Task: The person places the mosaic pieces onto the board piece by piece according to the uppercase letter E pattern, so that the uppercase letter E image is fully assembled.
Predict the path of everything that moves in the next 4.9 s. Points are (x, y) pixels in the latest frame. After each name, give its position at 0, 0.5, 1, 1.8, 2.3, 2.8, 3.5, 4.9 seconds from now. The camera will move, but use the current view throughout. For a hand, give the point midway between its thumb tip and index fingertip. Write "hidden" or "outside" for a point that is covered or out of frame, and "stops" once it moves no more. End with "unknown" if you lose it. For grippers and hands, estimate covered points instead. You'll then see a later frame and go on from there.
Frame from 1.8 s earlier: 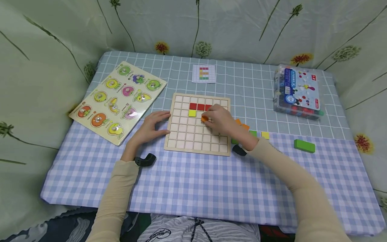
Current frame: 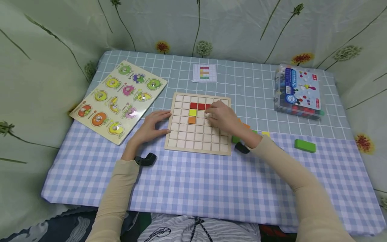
orange square tile: hidden hidden hidden (236, 122) (237, 123) (232, 120) (213, 121) (202, 122)
right hand: (205, 116) (223, 117) (232, 118) (234, 121) (236, 123) (231, 121) (211, 121) (201, 123)

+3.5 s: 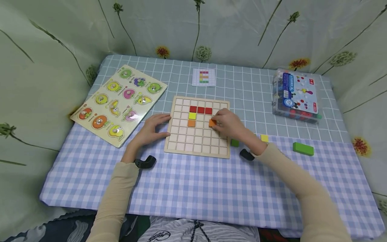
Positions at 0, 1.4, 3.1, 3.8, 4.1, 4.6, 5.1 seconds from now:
orange square tile: (212, 124) (202, 125) stops
orange square tile: (245, 130) (245, 130) hidden (244, 130) (244, 128) (234, 124) (225, 124)
right hand: (210, 124) (201, 125) (238, 126) (240, 130) (240, 128) (231, 125) (221, 125)

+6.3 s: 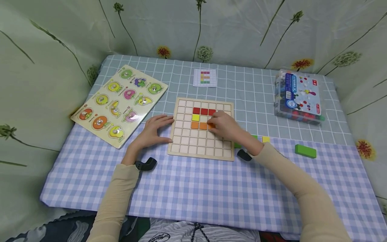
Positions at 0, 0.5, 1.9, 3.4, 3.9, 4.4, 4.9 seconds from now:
yellow square tile: (266, 139) (266, 139) hidden (266, 139) (266, 138) (256, 132) (238, 130)
right hand: (207, 127) (208, 126) (256, 131) (267, 141) (267, 140) (258, 133) (239, 131)

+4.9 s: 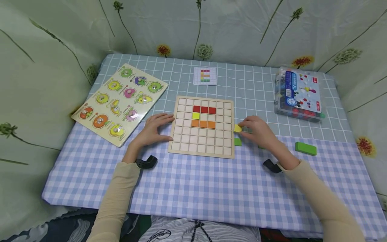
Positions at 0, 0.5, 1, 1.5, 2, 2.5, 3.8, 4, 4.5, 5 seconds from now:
yellow square tile: (238, 128) (222, 128) (209, 128) (197, 131) (194, 131) stops
right hand: (239, 129) (222, 130) (209, 130) (198, 132) (194, 132) (208, 125) (233, 134) (234, 136) (236, 141) (238, 141)

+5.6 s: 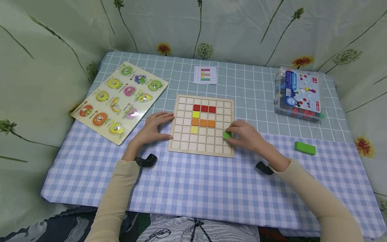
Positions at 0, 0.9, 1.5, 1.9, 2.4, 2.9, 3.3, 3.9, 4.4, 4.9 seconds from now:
green square tile: (227, 135) (201, 137) (194, 138) stops
right hand: (225, 137) (199, 138) (191, 139) (190, 138) (192, 138) (201, 135) (223, 132) (244, 132) (247, 133) (250, 135)

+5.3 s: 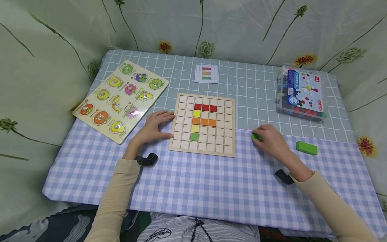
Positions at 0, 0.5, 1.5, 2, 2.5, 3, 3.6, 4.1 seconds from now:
green square tile: (256, 136) (239, 133) (206, 137) (201, 138) stops
right hand: (252, 136) (237, 133) (203, 138) (199, 139) (203, 135) (225, 133) (244, 132) (252, 134)

